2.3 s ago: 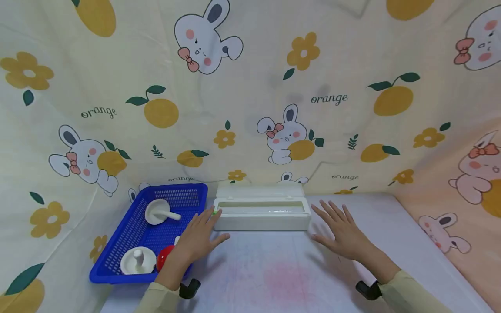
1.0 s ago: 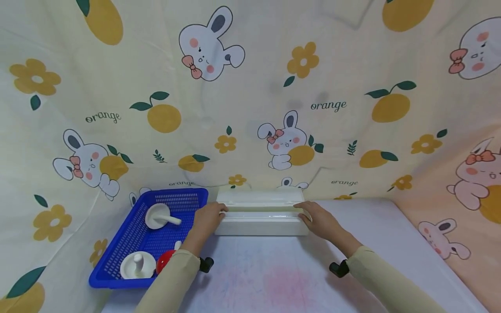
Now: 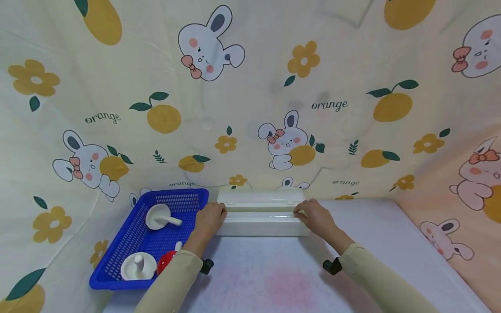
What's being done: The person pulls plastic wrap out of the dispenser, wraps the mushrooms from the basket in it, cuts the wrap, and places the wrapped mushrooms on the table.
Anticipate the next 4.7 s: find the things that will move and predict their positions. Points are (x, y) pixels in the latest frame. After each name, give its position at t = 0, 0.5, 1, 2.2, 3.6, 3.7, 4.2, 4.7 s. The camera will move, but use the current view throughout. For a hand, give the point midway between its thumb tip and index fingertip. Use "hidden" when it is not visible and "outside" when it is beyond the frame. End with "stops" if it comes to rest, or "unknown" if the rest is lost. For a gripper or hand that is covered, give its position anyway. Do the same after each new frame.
clear plastic wrap sheet: (261, 216) (262, 214) (263, 212) (262, 205) (262, 195) stops
left hand: (231, 214) (231, 214) (231, 211) (228, 196) (223, 177) (222, 176) stops
right hand: (300, 215) (302, 213) (304, 208) (306, 195) (311, 176) (311, 175) (313, 170) (314, 172)

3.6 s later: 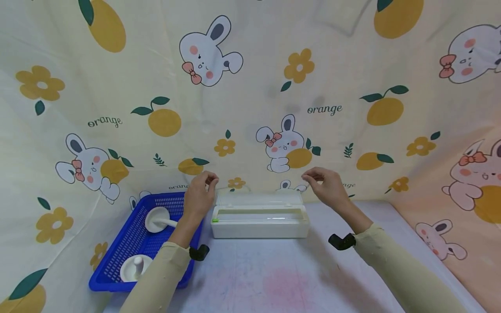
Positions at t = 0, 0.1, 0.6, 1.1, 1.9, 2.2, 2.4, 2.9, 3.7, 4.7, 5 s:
clear plastic wrap sheet: (260, 197) (260, 196) (259, 193) (260, 195) (259, 212) (261, 222) (261, 229) (262, 243) (262, 251) (262, 255) (262, 257)
left hand: (222, 179) (221, 178) (220, 174) (218, 176) (214, 206) (217, 225) (217, 238) (221, 267) (227, 291) (229, 285) (228, 284)
right hand: (308, 178) (308, 176) (309, 171) (310, 173) (314, 210) (317, 229) (319, 244) (318, 269) (315, 290) (309, 288) (307, 280)

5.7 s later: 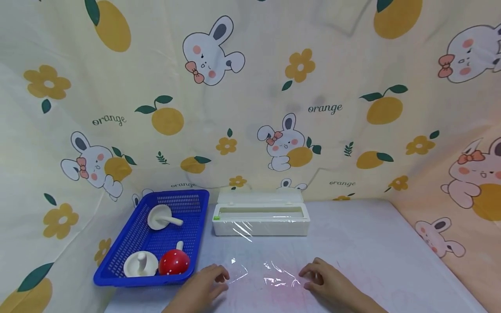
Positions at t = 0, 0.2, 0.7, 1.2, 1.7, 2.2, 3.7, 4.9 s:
red-capped toy mushroom: (175, 261) (175, 261) (175, 261) (175, 261) (179, 260) (177, 253) (246, 244) (265, 263)
left hand: (234, 285) (231, 275) (200, 253) (189, 257) (187, 257) (184, 249) (250, 246) (270, 266)

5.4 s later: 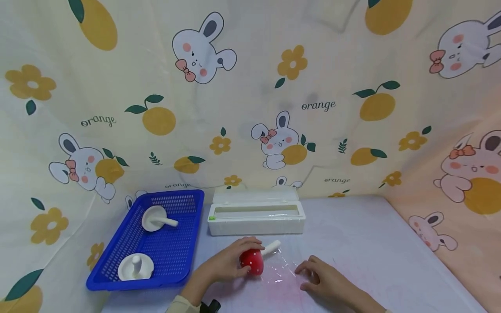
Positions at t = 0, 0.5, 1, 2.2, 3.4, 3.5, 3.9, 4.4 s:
red-capped toy mushroom: (256, 259) (254, 251) (254, 249) (254, 250) (254, 250) (254, 250) (253, 244) (252, 242)
clear plastic wrap sheet: (261, 253) (261, 253) (261, 253) (264, 254) (261, 242) (261, 241) (260, 238) (258, 234)
left hand: (261, 259) (254, 252) (252, 249) (243, 261) (238, 252) (239, 249) (244, 241) (246, 235)
right hand: (302, 281) (302, 273) (304, 272) (303, 263) (291, 239) (289, 238) (282, 234) (275, 236)

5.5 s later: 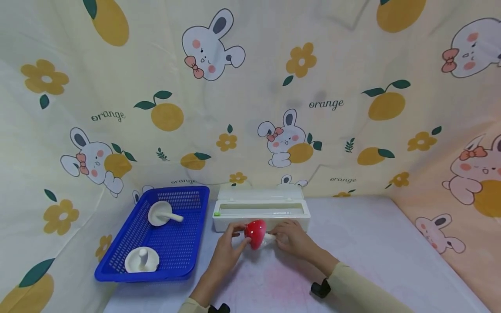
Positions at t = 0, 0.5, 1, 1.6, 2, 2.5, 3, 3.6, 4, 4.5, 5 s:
red-capped toy mushroom: (258, 234) (258, 228) (258, 223) (255, 207) (253, 196) (255, 188) (254, 179) (253, 172) (253, 168) (253, 165) (251, 179)
clear plastic wrap sheet: (263, 229) (266, 223) (267, 219) (265, 211) (264, 205) (265, 200) (264, 196) (264, 191) (264, 190) (265, 188) (265, 195)
left hand: (253, 232) (255, 230) (255, 222) (252, 207) (251, 198) (252, 190) (252, 182) (252, 175) (251, 172) (251, 169) (249, 183)
right hand: (277, 237) (280, 232) (280, 233) (280, 215) (279, 206) (281, 197) (280, 189) (280, 181) (279, 177) (279, 173) (280, 187)

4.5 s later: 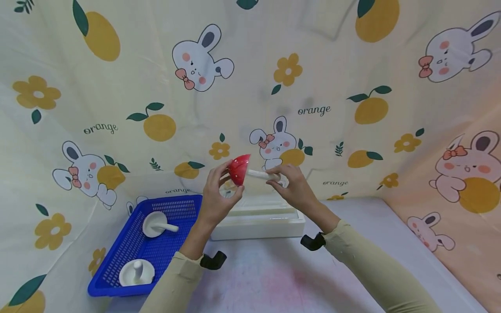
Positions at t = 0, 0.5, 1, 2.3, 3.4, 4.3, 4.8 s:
red-capped toy mushroom: (245, 171) (244, 185) (243, 214) (250, 260) (251, 256) (252, 250) (252, 249)
clear plastic wrap sheet: (258, 193) (258, 200) (258, 216) (260, 242) (259, 241) (259, 238) (260, 237)
left hand: (243, 175) (241, 189) (241, 218) (249, 259) (253, 254) (252, 241) (250, 240)
right hand: (272, 178) (272, 192) (273, 221) (276, 273) (278, 268) (276, 258) (276, 254)

